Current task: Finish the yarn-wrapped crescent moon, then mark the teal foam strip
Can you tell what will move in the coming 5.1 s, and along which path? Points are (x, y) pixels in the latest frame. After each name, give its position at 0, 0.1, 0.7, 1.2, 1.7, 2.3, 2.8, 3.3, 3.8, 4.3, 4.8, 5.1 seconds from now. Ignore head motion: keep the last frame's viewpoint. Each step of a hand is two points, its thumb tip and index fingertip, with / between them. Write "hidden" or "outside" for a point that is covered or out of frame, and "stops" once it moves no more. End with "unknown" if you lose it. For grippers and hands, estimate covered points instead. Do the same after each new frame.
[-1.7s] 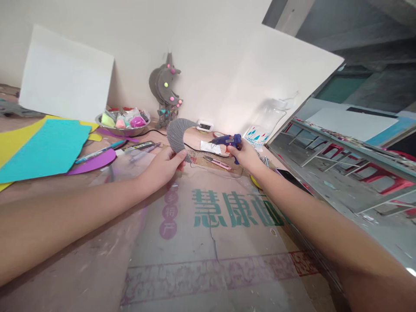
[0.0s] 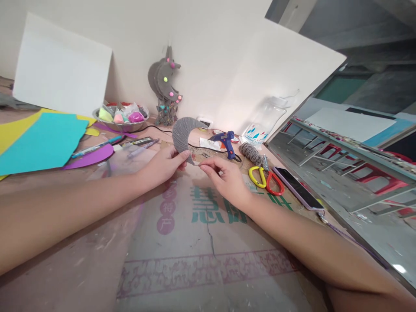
gray yarn-wrapped crescent moon: (181, 131) (182, 131) (184, 133) (185, 136) (186, 136) (186, 137) (186, 138) (187, 139) (189, 134) (160, 153) stops
left hand: (191, 152)/(185, 166) (191, 153)/(185, 166) (193, 155)/(188, 167) (195, 157)/(188, 171) (194, 157)/(189, 169) (195, 156)/(188, 170) (195, 157)/(188, 171) (196, 158)/(188, 171) (198, 163)/(188, 174) (196, 154)/(195, 162) (197, 154)/(193, 164) (194, 153)/(194, 153)
right hand: (202, 166)/(199, 167) (204, 164)/(200, 166) (206, 160)/(205, 163) (205, 160)/(205, 164) (210, 156)/(205, 154) (201, 171)/(197, 164) (202, 168)/(197, 166) (203, 166)/(199, 165) (208, 159)/(202, 158) (203, 169)/(193, 165) (201, 168)/(195, 159) (204, 164)/(201, 164)

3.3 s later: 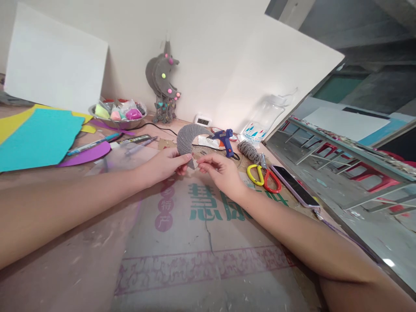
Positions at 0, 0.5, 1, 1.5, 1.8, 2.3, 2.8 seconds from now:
gray yarn-wrapped crescent moon: (185, 136) (188, 132) (158, 150) (157, 148) (159, 148) (158, 138) (158, 138)
left hand: (194, 156)/(186, 169) (196, 160)/(186, 171) (194, 151)/(193, 159) (196, 152)/(191, 162) (193, 150)/(192, 151) (190, 146)/(183, 164) (192, 153)/(182, 171)
right hand: (202, 164)/(198, 163) (206, 157)/(200, 156) (201, 167)/(191, 162) (199, 166)/(193, 156) stops

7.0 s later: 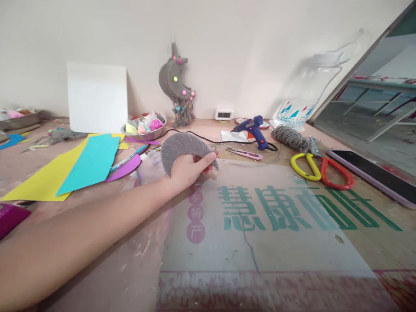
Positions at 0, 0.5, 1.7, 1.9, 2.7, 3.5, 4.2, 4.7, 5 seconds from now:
blue hot glue gun: (252, 128) (252, 128) (271, 138) (264, 152) (256, 162) (255, 163) (254, 162) (273, 123) (249, 121)

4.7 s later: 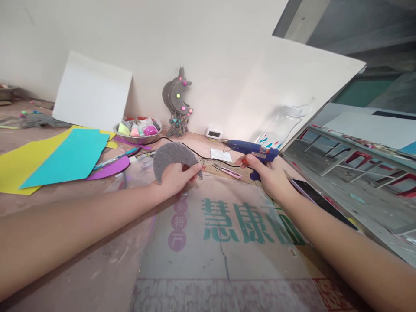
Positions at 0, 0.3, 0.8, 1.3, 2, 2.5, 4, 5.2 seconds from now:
blue hot glue gun: (254, 151) (235, 144) (235, 150) stops
small pink craft knife: (228, 172) (228, 172) (228, 172) (228, 172) (228, 172) (228, 172) (227, 168) (215, 182)
left hand: (202, 163)/(193, 182) (203, 164)/(192, 183) (205, 165)/(193, 184) (207, 166)/(193, 185) (208, 168)/(194, 187) (206, 167)/(196, 186) (208, 170)/(197, 188) (204, 160)/(198, 180)
right hand: (246, 155)/(241, 162) (232, 147)/(234, 151) (236, 163)/(237, 149) (215, 183)/(210, 165) (213, 184)/(211, 186) (214, 183)/(214, 187) (233, 171)/(225, 170) (220, 189)/(214, 184)

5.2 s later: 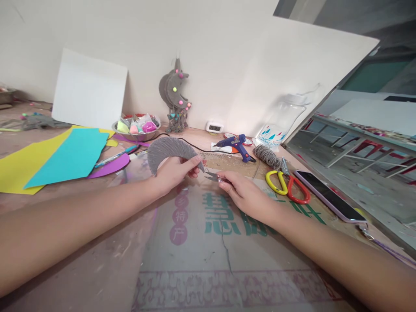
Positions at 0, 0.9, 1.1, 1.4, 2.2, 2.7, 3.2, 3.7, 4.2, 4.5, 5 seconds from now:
gray yarn-wrapped crescent moon: (168, 147) (172, 149) (172, 150) (172, 150) (172, 151) (173, 151) (171, 150) (175, 153) (176, 153) (178, 155) (175, 152)
small pink craft knife: (216, 177) (216, 178) (215, 178) (215, 179) (230, 165) (240, 168) stops
left hand: (203, 154)/(198, 175) (207, 159)/(198, 179) (207, 158)/(198, 179) (207, 158)/(198, 178) (207, 161)/(198, 180) (208, 164)/(199, 183) (205, 160)/(198, 180) (209, 165)/(199, 184) (211, 162)/(200, 182) stops
right hand: (221, 183)/(215, 178) (219, 183)/(213, 177) (219, 183)/(214, 179) (219, 183)/(214, 179) (233, 166)/(230, 158) (216, 181)/(216, 183) (289, 145)/(279, 138) (211, 182)/(210, 177) (208, 184)/(212, 186) (210, 180)/(210, 185) (215, 172)/(210, 183)

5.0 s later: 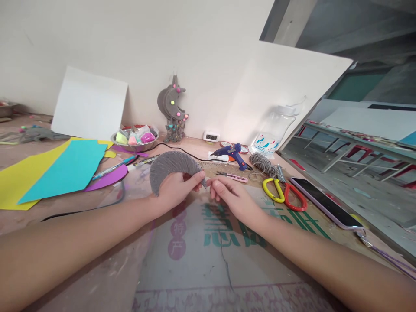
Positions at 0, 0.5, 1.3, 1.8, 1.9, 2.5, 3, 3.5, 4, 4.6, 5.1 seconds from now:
right hand: (212, 182)/(207, 192) (208, 187)/(208, 194) (219, 173)/(210, 183) (212, 185)/(209, 186) (211, 186)/(211, 187) (207, 189)/(207, 196) (213, 179)/(211, 193) (203, 193)/(206, 196) (206, 190)/(203, 196) (205, 189)/(202, 196) (213, 179)/(210, 195)

